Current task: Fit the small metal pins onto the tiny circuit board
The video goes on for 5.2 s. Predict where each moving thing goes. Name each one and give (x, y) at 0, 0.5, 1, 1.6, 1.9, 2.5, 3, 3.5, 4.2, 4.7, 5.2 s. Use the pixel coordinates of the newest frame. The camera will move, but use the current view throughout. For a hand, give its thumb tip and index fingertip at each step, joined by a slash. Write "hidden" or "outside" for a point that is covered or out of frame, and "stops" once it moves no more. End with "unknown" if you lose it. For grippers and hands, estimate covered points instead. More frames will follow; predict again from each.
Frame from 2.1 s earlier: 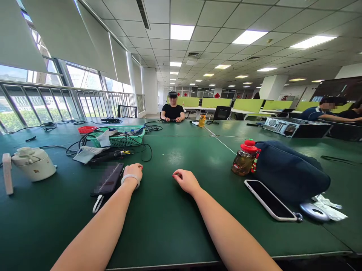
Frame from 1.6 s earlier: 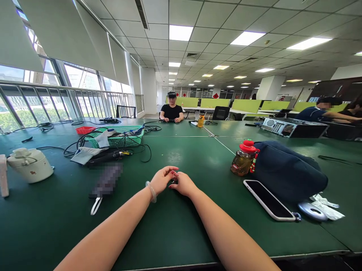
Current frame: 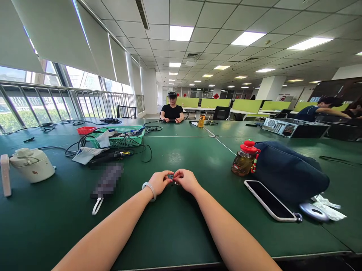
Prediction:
tiny blue circuit board: (171, 177) (171, 177) (171, 177) (159, 171) (170, 180) (170, 178) (169, 176) stops
left hand: (171, 180)/(174, 174) (172, 180)/(175, 173) (172, 181)/(175, 170) (162, 172)/(164, 169) (174, 183)/(177, 180) (173, 179)/(173, 176) (171, 178)/(172, 176) (171, 178)/(173, 175) (173, 179)/(170, 174) stops
right hand: (174, 179)/(174, 178) (174, 180)/(175, 176) (173, 179)/(174, 174) (184, 174)/(183, 177) (176, 189)/(174, 185) (173, 188)/(172, 184) (175, 186)/(173, 187) (175, 184)/(175, 185) (174, 177)/(170, 174) stops

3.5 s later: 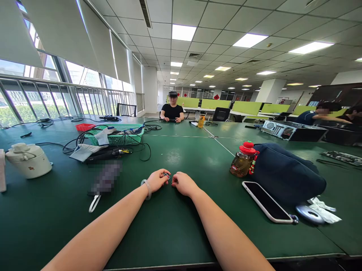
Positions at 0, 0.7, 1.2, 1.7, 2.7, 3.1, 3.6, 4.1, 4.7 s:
left hand: (170, 177)/(171, 175) (172, 178)/(168, 174) (172, 178)/(168, 173) (171, 179)/(167, 174) (173, 180)/(169, 175) (172, 182)/(169, 177) (172, 184)/(170, 179) stops
right hand: (173, 184)/(174, 184) (173, 176)/(168, 173) (173, 175)/(168, 173) (173, 176)/(169, 172) (174, 182)/(174, 182) (175, 176)/(174, 178) (178, 179)/(176, 179) (180, 179)/(180, 180) (177, 182)/(176, 183)

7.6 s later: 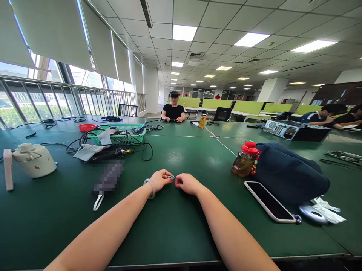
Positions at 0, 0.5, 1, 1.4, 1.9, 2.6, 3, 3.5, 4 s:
right hand: (177, 186)/(177, 186) (175, 176)/(175, 178) (173, 175)/(175, 177) (173, 173)/(175, 174) (174, 172)/(171, 172) (178, 171)/(174, 166) (180, 181)/(180, 178) (181, 181)/(182, 179) (184, 178)/(183, 179)

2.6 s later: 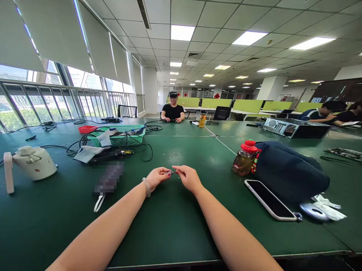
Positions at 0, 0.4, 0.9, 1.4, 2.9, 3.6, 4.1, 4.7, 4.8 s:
tiny blue circuit board: (170, 172) (172, 176) (172, 177) stops
left hand: (173, 174)/(171, 173) (175, 180)/(173, 176) (175, 181)/(173, 177) (176, 183)/(173, 179) (178, 182)/(176, 179) (178, 182)/(176, 179) (178, 182)/(176, 178) (177, 177)/(179, 175) (178, 177)/(180, 175)
right hand: (178, 171)/(173, 167) (180, 181)/(180, 178) (181, 181)/(182, 179) (185, 178)/(183, 179) (181, 176)/(179, 179) (181, 178)/(177, 180) (180, 177)/(176, 177) (176, 180)/(177, 179) (175, 182)/(177, 180)

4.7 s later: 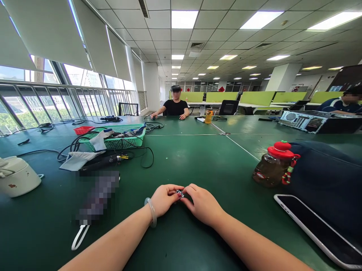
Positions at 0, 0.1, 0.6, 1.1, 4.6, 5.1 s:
left hand: (184, 194)/(186, 190) (185, 195)/(187, 190) (149, 185)/(155, 181) (139, 181)/(142, 181) (194, 217)/(190, 203) (194, 216)/(190, 203)

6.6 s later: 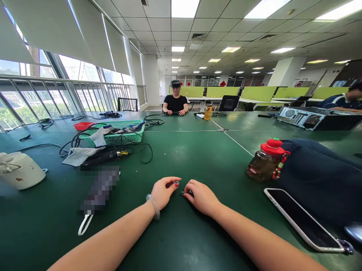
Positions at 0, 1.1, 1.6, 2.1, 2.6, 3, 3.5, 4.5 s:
tiny blue circuit board: (176, 183) (184, 188) (184, 188) (188, 183) (183, 190) (173, 187) (171, 182) (174, 184)
left hand: (178, 183)/(180, 180) (181, 192)/(188, 186) (183, 192)/(186, 183) (158, 177)/(144, 169) (183, 196)/(185, 179) (177, 190)/(183, 182) (174, 183)/(178, 181) (177, 187)/(178, 183)
right hand: (186, 194)/(186, 195) (189, 191)/(186, 186) (187, 190)/(187, 183) (191, 184)/(191, 178) (187, 191)/(185, 182) (186, 196)/(182, 189) (185, 194)/(182, 197) (186, 192)/(185, 194)

